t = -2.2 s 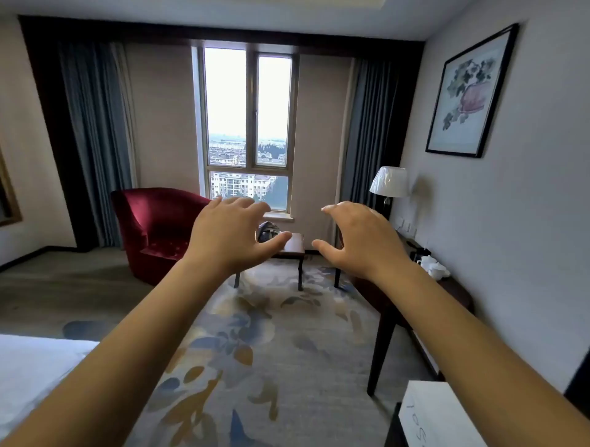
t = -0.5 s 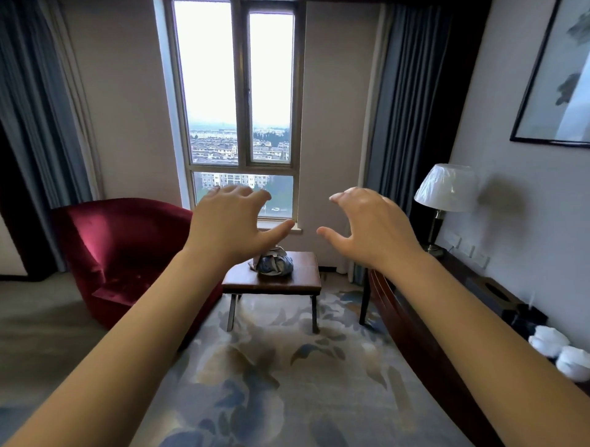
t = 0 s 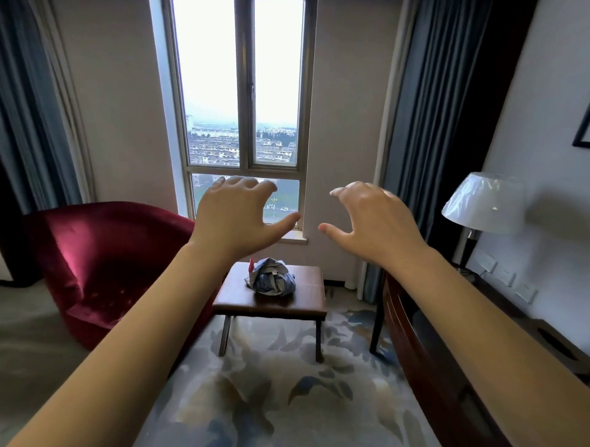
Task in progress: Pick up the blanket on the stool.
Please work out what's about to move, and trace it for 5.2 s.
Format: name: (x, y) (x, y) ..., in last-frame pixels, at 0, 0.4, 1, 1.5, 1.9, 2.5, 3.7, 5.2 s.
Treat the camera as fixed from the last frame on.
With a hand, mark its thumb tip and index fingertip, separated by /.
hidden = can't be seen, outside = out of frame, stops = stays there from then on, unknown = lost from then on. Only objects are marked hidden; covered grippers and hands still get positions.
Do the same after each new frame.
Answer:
left hand: (298, 213)/(275, 190) (302, 185)/(285, 173) (282, 162)/(272, 156) (282, 158)/(273, 154) (285, 153)/(277, 149) (273, 171)/(268, 169) (273, 255)/(269, 256) (267, 269)/(267, 266)
right hand: (319, 224)/(334, 192) (319, 193)/(327, 173) (294, 167)/(301, 156) (292, 163)/(298, 155) (293, 158)/(298, 151) (280, 177)/(284, 172) (274, 260)/(279, 259) (276, 272)/(275, 264)

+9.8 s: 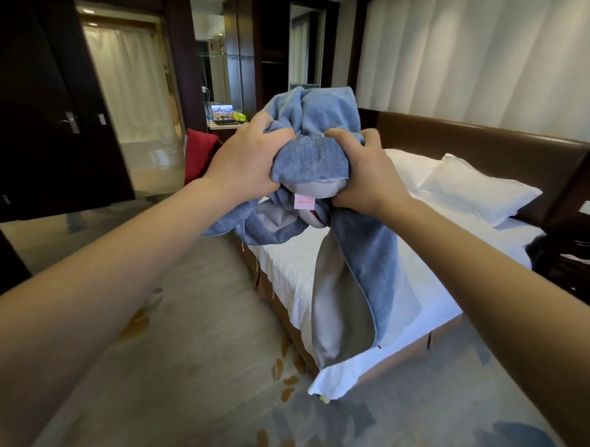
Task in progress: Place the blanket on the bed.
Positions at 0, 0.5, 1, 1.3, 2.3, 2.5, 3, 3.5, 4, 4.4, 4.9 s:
blue-grey blanket with red trim: (310, 177) (292, 149) (270, 130) (268, 126) (288, 127) (290, 126) (304, 135) (314, 142) (315, 161) (315, 184) (311, 213)
left hand: (280, 167)/(284, 146) (271, 144)/(271, 129) (253, 127)/(256, 115) (253, 123)/(257, 112) (279, 125)/(283, 117) (282, 124)/(286, 116) (299, 134)/(304, 126) (309, 140)/(315, 135) (311, 161)/(317, 157) (310, 183)/(316, 182) (303, 211)/(310, 210)
right hand: (324, 193)/(325, 135) (302, 160)/(302, 119) (277, 140)/(278, 108) (275, 134)/(275, 107) (292, 134)/(295, 116) (293, 132)/(297, 114) (306, 141)/(312, 127) (314, 147)/(322, 135) (313, 166)/(323, 158) (311, 188)/(322, 184) (309, 217)/(318, 214)

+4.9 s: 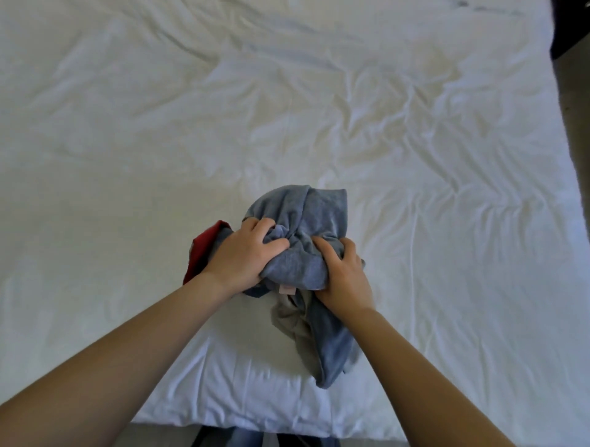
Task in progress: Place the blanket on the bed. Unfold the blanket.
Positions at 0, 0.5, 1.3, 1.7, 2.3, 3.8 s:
blue-grey blanket with red trim: (297, 258) (293, 269) (282, 283) (277, 295) (271, 287) (237, 263)
left hand: (265, 269)/(279, 246) (277, 287)/(283, 249) (239, 305)/(245, 300) (232, 371)/(225, 366) (196, 300)/(193, 290) (301, 266)/(303, 261)
right hand: (312, 277)/(316, 237) (314, 280)/(309, 244) (309, 298)/(286, 271) (292, 359)/(272, 327) (255, 289)/(230, 263) (336, 291)/(337, 263)

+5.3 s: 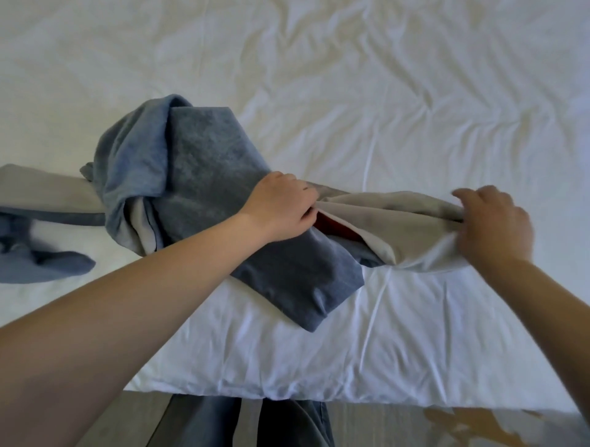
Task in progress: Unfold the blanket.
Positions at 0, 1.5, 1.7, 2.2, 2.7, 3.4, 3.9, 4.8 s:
blue-grey blanket with red trim: (226, 198) (252, 189) (257, 190) (269, 181) (269, 187) (285, 203) (314, 212) (394, 243)
left hand: (319, 202)/(307, 206) (366, 232)/(361, 213) (365, 231)/(373, 208) (392, 160)/(396, 154) (354, 265)/(363, 244) (352, 292)/(369, 298) (418, 299)/(420, 291) (515, 203)/(512, 214)
right hand: (470, 225)/(458, 201) (405, 230)/(421, 221) (407, 238)/(412, 202) (510, 146)/(500, 140) (407, 232)/(412, 239) (435, 294)/(437, 278) (449, 309)/(448, 321) (516, 302)/(521, 291)

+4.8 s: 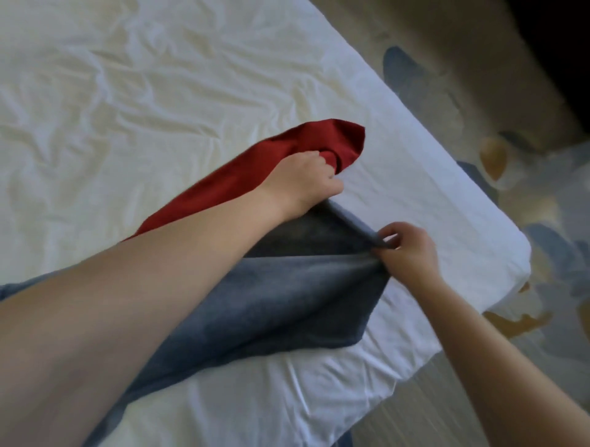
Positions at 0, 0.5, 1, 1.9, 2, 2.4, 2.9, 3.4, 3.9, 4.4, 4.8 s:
blue-grey blanket with red trim: (244, 281) (176, 321) (158, 334) (311, 249) (324, 244) (341, 237) (356, 237) (377, 217) (332, 229) (305, 244) (328, 221)
left hand: (307, 180)/(315, 188) (209, 217)/(219, 211) (211, 237)/(238, 238) (367, 103)/(352, 111) (380, 87)/(366, 96) (399, 112)/(406, 113) (363, 122)/(366, 127) (406, 89)/(390, 106) (304, 148)/(308, 143) (274, 147)/(285, 136) (299, 89)/(309, 82)
right hand: (382, 251)/(376, 240) (252, 301)/(250, 289) (296, 294)/(325, 257) (487, 220)/(482, 216) (513, 224)/(509, 215) (493, 209)/(490, 177) (436, 181)/(434, 178) (474, 150)/(466, 147) (388, 138)/(375, 131) (325, 123)/(324, 124) (354, 78)/(353, 77)

